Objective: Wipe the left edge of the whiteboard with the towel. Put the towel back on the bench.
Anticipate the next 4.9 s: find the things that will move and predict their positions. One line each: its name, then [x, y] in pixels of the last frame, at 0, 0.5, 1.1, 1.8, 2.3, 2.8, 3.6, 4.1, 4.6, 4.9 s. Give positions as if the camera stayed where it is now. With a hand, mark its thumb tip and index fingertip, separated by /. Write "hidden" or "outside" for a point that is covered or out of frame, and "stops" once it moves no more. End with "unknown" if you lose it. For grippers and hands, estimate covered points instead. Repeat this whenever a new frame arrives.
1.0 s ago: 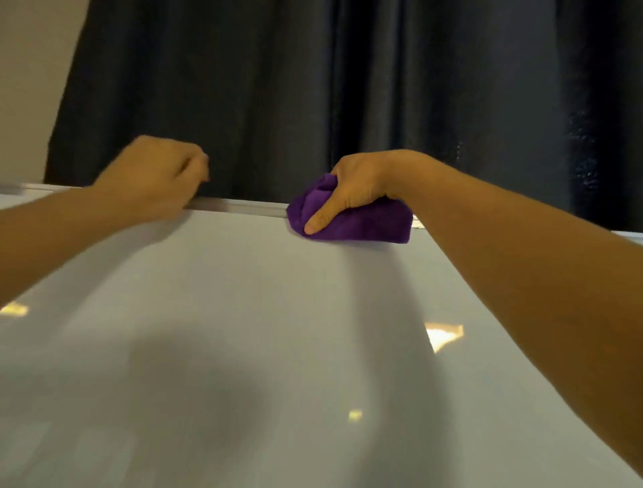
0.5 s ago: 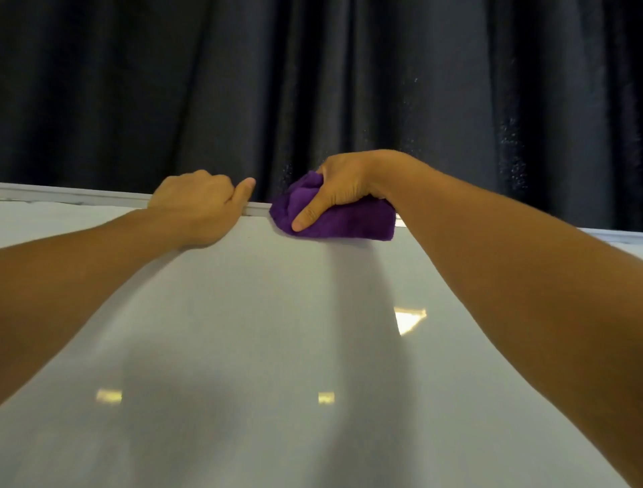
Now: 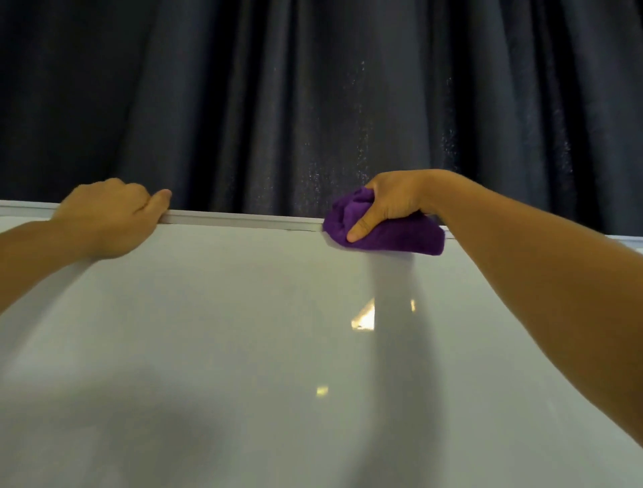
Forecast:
purple towel: [383, 226] [409, 231] [520, 234] [617, 245] outside outside hidden hidden hidden hidden
left hand: [167, 190]/[141, 211] [356, 193]/[324, 221] [432, 200]/[406, 222] [555, 218]/[514, 229] [619, 233]/[580, 243] [607, 244]/[577, 241] unknown
right hand: [348, 241]/[352, 222] [383, 242]/[374, 222] [503, 237]/[482, 214] [585, 249]/[587, 226] outside outside unknown

